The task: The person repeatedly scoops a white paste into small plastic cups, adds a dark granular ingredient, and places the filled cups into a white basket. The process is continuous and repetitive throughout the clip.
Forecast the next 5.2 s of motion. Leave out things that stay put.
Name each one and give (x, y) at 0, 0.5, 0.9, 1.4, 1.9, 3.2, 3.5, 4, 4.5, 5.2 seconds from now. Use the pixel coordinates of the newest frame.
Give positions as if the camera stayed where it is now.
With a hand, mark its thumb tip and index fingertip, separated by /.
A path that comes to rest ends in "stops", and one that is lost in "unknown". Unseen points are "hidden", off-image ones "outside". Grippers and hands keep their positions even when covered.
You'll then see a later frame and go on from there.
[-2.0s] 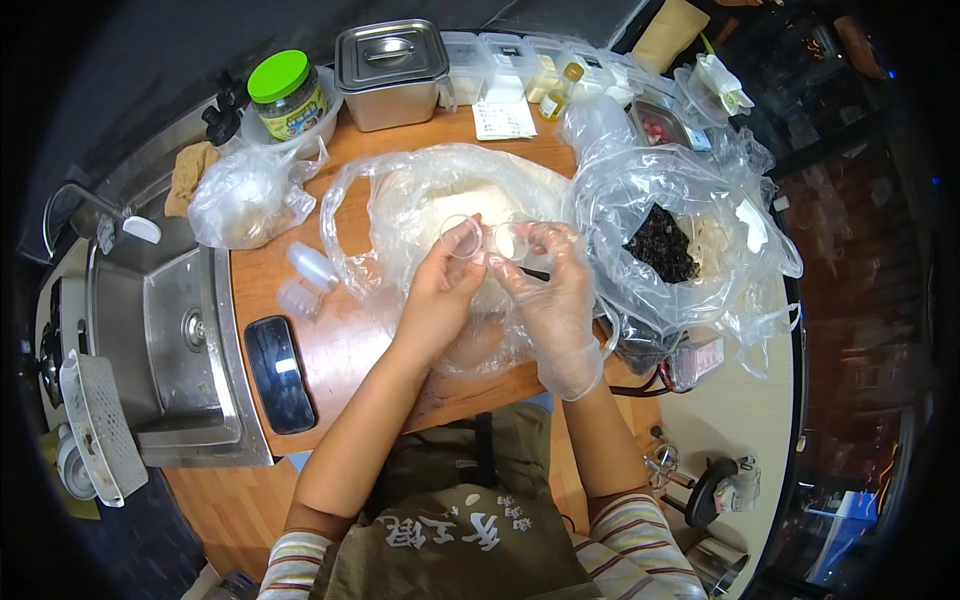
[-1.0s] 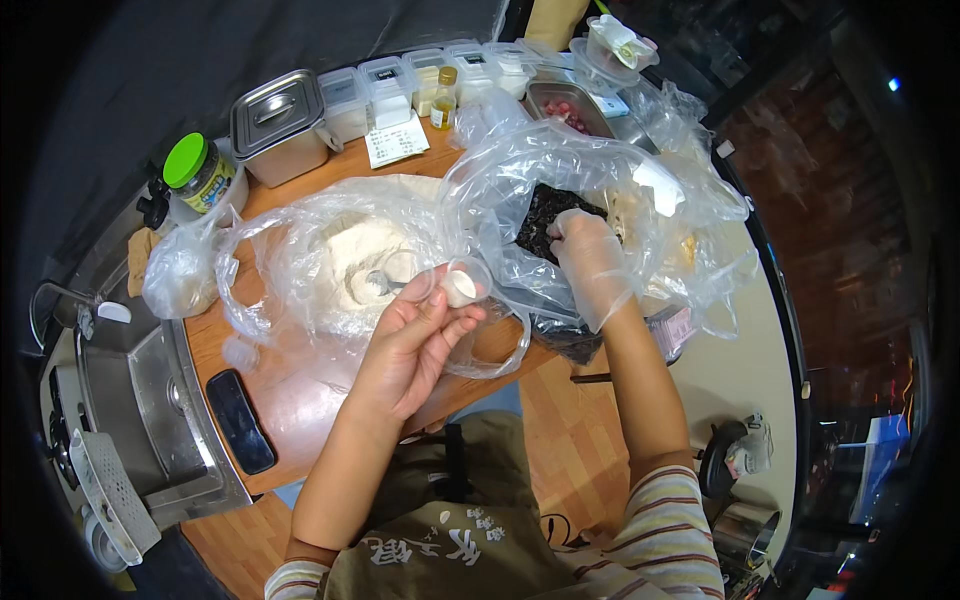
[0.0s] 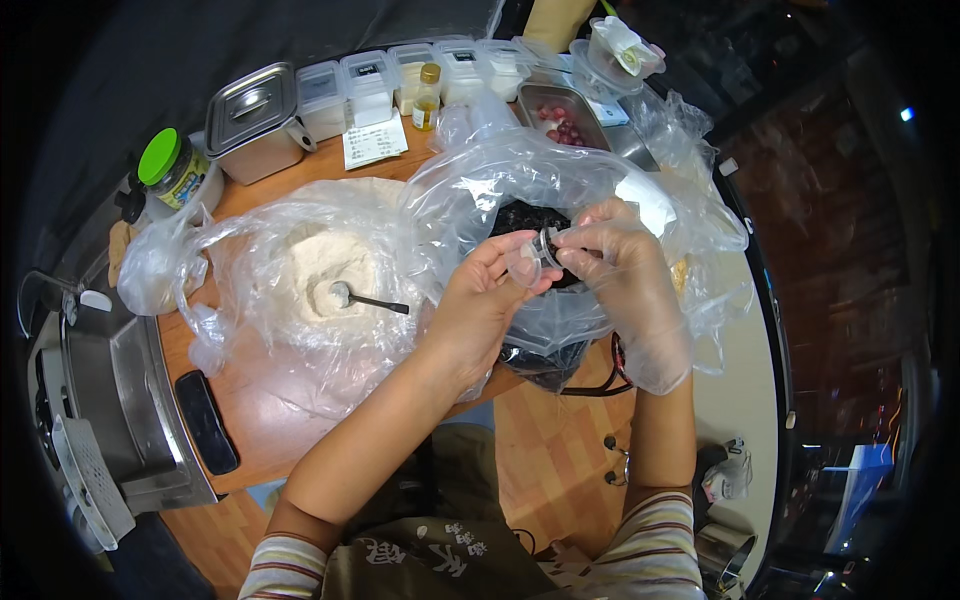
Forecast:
small clear plastic cup with hinged lid: (540, 250) (546, 255) (539, 260) (554, 258) (546, 224) (551, 234) (545, 231) (547, 234) (560, 244) (553, 267)
left hand: (534, 259)/(536, 237) (528, 266)/(535, 242) (531, 268)/(537, 243) (543, 268)/(551, 240) (517, 222)/(551, 231) (532, 242)/(553, 235) (529, 245)/(543, 227) (530, 247)/(545, 229) (546, 257)/(550, 231) (531, 273)/(542, 244)
right hand: (563, 256)/(564, 249) (572, 246)/(572, 234) (553, 262)/(550, 243) (567, 260)/(566, 241) (725, 253)/(712, 247) (602, 241)/(595, 223) (726, 264)/(726, 255) (671, 269)/(672, 268) (710, 256)/(709, 251) (579, 275)/(561, 253)

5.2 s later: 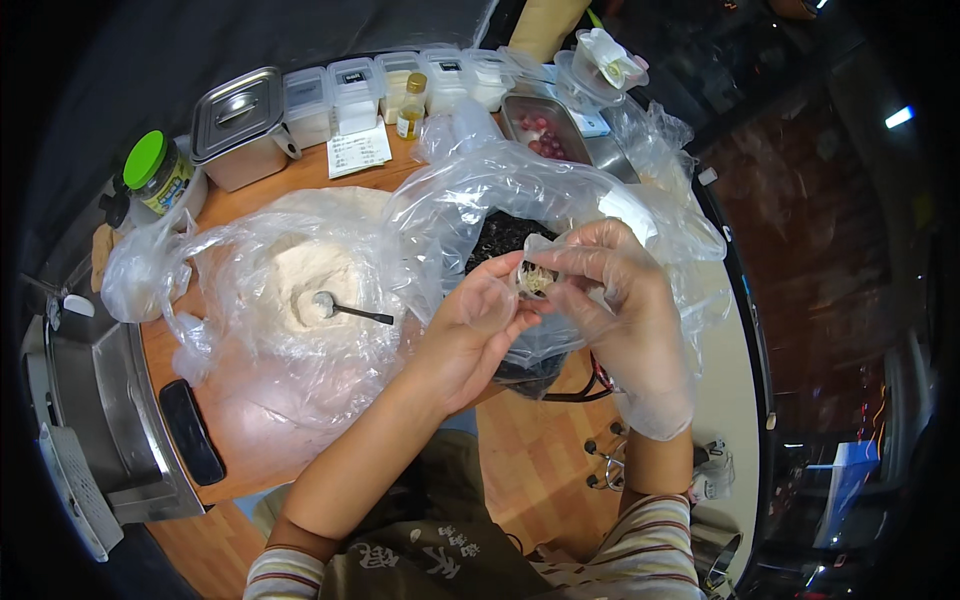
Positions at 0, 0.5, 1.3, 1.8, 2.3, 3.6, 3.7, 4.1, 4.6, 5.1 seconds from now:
small clear plastic cup with hinged lid: (535, 279) (434, 345) (434, 368) (458, 349) (458, 349) (248, 444) (242, 459) (232, 458) (227, 462) (242, 452)
left hand: (514, 284)/(525, 256) (403, 362)/(434, 302) (407, 390)/(432, 333) (437, 372)/(448, 318) (439, 370)/(449, 323) (233, 471)/(246, 416) (222, 473)/(237, 426) (204, 469)/(225, 437) (217, 463)/(223, 436) (243, 463)/(234, 435)
right hand: (562, 287)/(544, 266) (453, 350)/(436, 318) (600, 322)/(595, 311) (642, 277)/(644, 278) (654, 271)/(657, 270) (241, 454)/(231, 434) (240, 452)/(240, 439) (232, 446)/(237, 439) (225, 463)/(228, 446) (244, 464)/(246, 434)

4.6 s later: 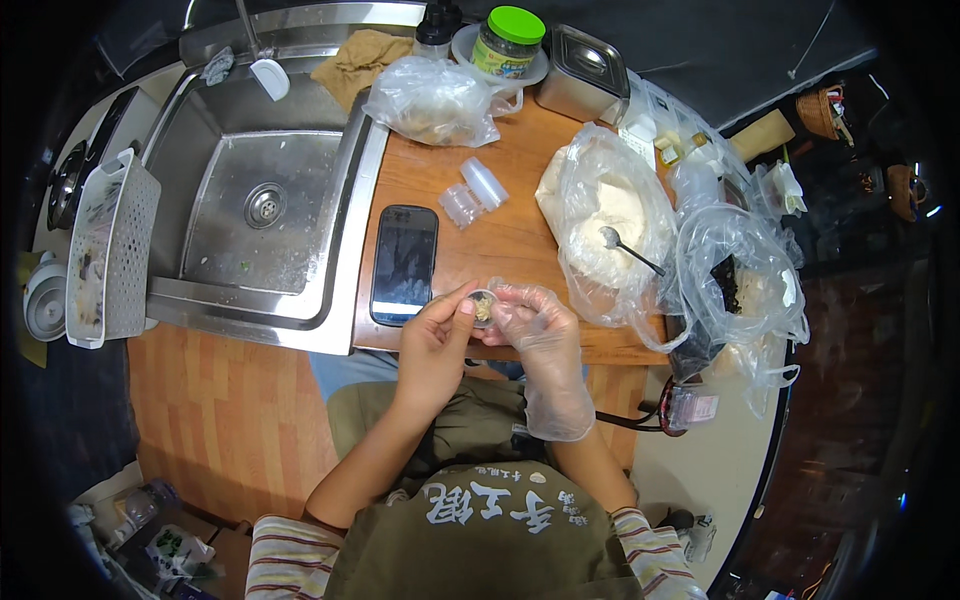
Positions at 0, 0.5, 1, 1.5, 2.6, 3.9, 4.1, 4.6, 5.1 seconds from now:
small clear plastic cup with hinged lid: (482, 307) (500, 306) (501, 304) (160, 261) hidden hidden hidden hidden hidden
small clear plastic cup with hinged lid: hidden hidden hidden hidden hidden (541, 276) (572, 289) (598, 280) (604, 266)
stack of clear plastic cups: (482, 183) (482, 183) (482, 183) (482, 183) (484, 203) (479, 169) stops
left hand: (472, 303)/(479, 284) (498, 317)/(496, 288) (503, 315)/(503, 288) (163, 268)/(151, 262) (477, 240)/(467, 186) (538, 273)/(542, 257) (563, 289)/(570, 267) (592, 280)/(595, 262) (600, 262)/(599, 251)
right hand: (498, 305)/(496, 293) (511, 316)/(510, 294) (510, 305)/(504, 292) (511, 303)/(506, 275) (504, 233)/(504, 225) (579, 298)/(584, 282) (660, 280)/(671, 273) (646, 267)/(647, 267) (646, 269)/(639, 276)

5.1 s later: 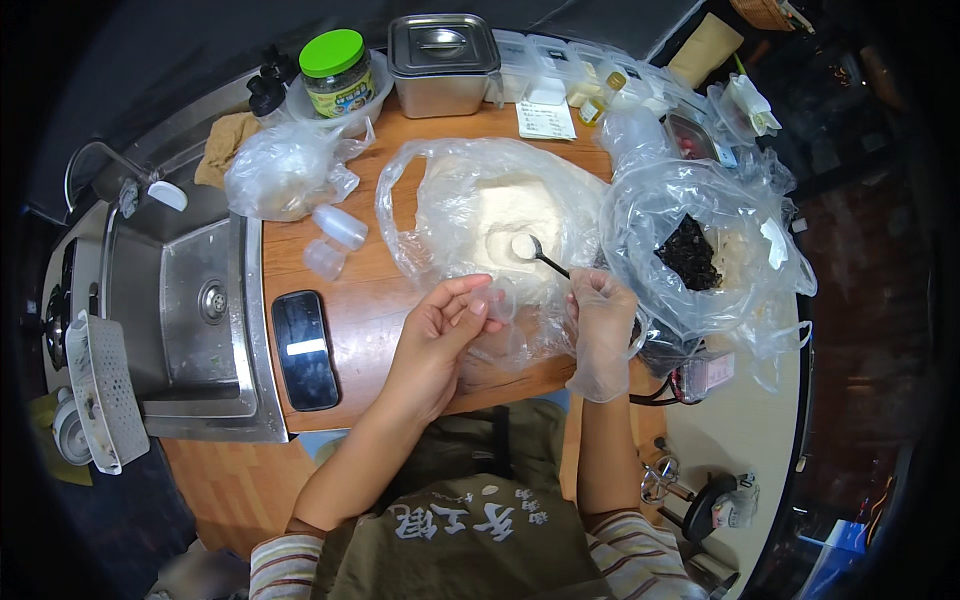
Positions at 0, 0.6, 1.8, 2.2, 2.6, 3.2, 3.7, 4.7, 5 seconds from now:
small clear plastic cup with hinged lid: (494, 301) (511, 241) (649, 282) (699, 264) (701, 263) (685, 264) (682, 265) (703, 277) (702, 279)
left hand: (480, 303)/(488, 282) (489, 241)/(500, 232) (639, 273)/(643, 265) (694, 257)/(693, 251) (697, 258)/(694, 250) (678, 264)/(677, 247) (674, 263)/(676, 250) (691, 275)/(699, 264) (690, 274)/(696, 264)
right hand: (575, 271)/(568, 282) (582, 281)/(585, 271) (690, 252)/(691, 246) (738, 244)/(733, 234) (720, 271)/(720, 253) (685, 275)/(684, 269) (725, 257)/(723, 252) (745, 299)/(745, 300) (750, 299)/(750, 299)

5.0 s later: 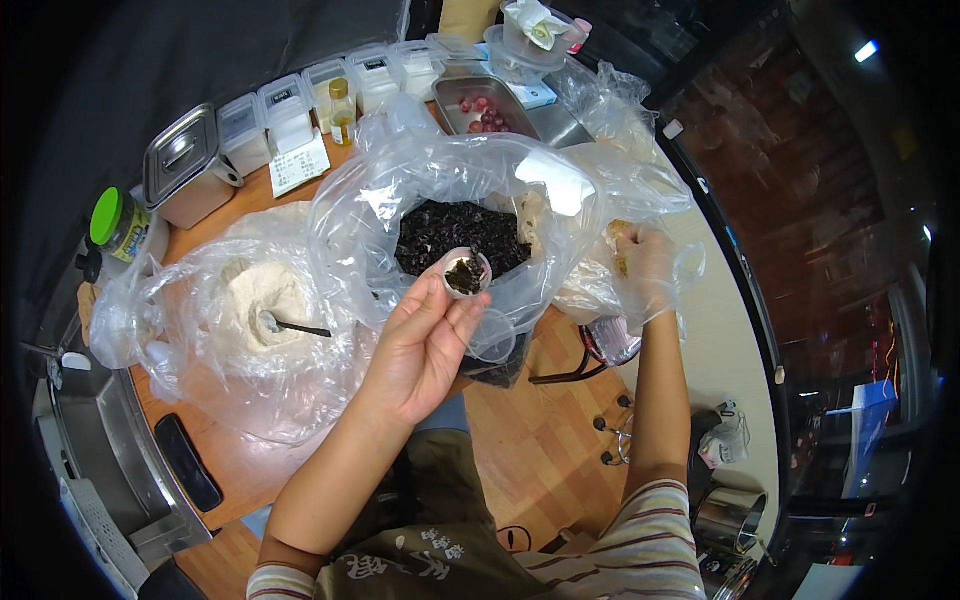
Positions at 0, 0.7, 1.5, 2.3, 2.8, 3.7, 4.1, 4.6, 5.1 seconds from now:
small clear plastic cup with hinged lid: (465, 274) (459, 276) (460, 309) (429, 333) (449, 334) (427, 348) (346, 392) (223, 454) (206, 473)
left hand: (433, 281)/(458, 257) (427, 282)/(455, 258) (427, 315)/(453, 281) (391, 346)/(424, 306) (424, 348)/(442, 304) (391, 361)/(422, 323) (308, 404)/(342, 356) (212, 462)/(228, 417) (208, 489)/(198, 451)
right hand: (621, 241)/(623, 241) (617, 236)/(619, 236) (473, 310)/(462, 290) (537, 294)/(526, 275) (607, 239)/(608, 233) (471, 336)/(465, 325) (350, 400)/(319, 390) (251, 504)/(202, 424) (209, 484)/(206, 452)

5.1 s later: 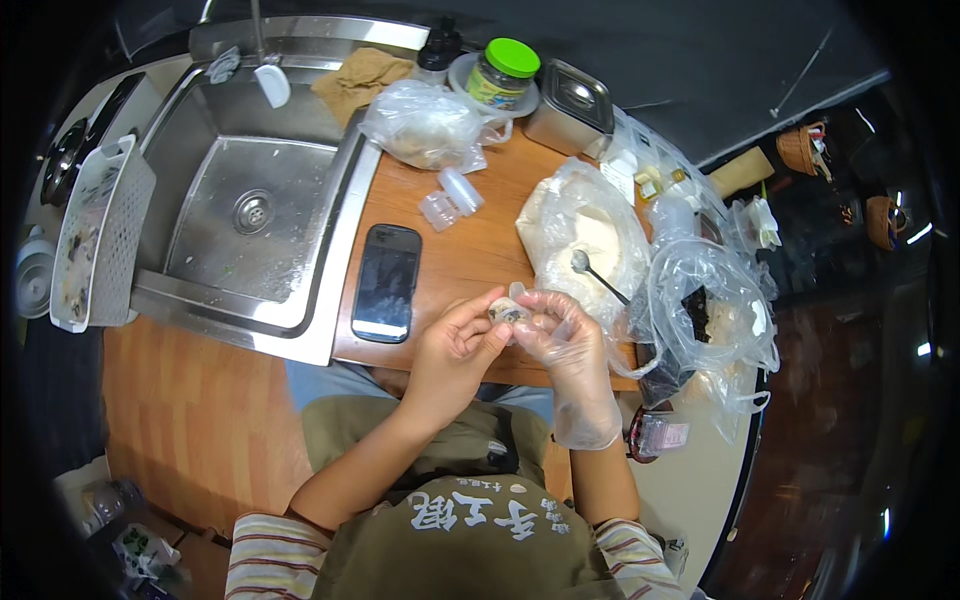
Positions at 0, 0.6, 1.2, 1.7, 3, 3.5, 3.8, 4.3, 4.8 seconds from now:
small clear plastic cup with hinged lid: (507, 312) (456, 311) (449, 311) (264, 291) hidden hidden hidden hidden hidden
small clear plastic cup with hinged lid: hidden hidden hidden hidden hidden hidden (493, 253) (535, 310) (566, 300)
stack of clear plastic cups: (459, 190) (459, 190) (459, 190) (459, 190) (472, 205) (480, 215) (476, 182) (485, 184) (485, 184)
left hand: (505, 325)/(505, 290) (453, 324)/(451, 287) (451, 328)/(447, 298) (274, 272)/(258, 256) (450, 253)/(468, 222) (458, 237)/(463, 227) (460, 207)/(466, 186) (542, 325)/(543, 294) (568, 298)/(564, 284)
right hand: (514, 323)/(520, 298) (463, 322)/(463, 291) (462, 321)/(458, 297) (455, 314)/(458, 296) (467, 234)/(459, 250) (475, 249)/(482, 263) (488, 281)/(498, 291) (531, 351)/(540, 342) (605, 296)/(606, 299)

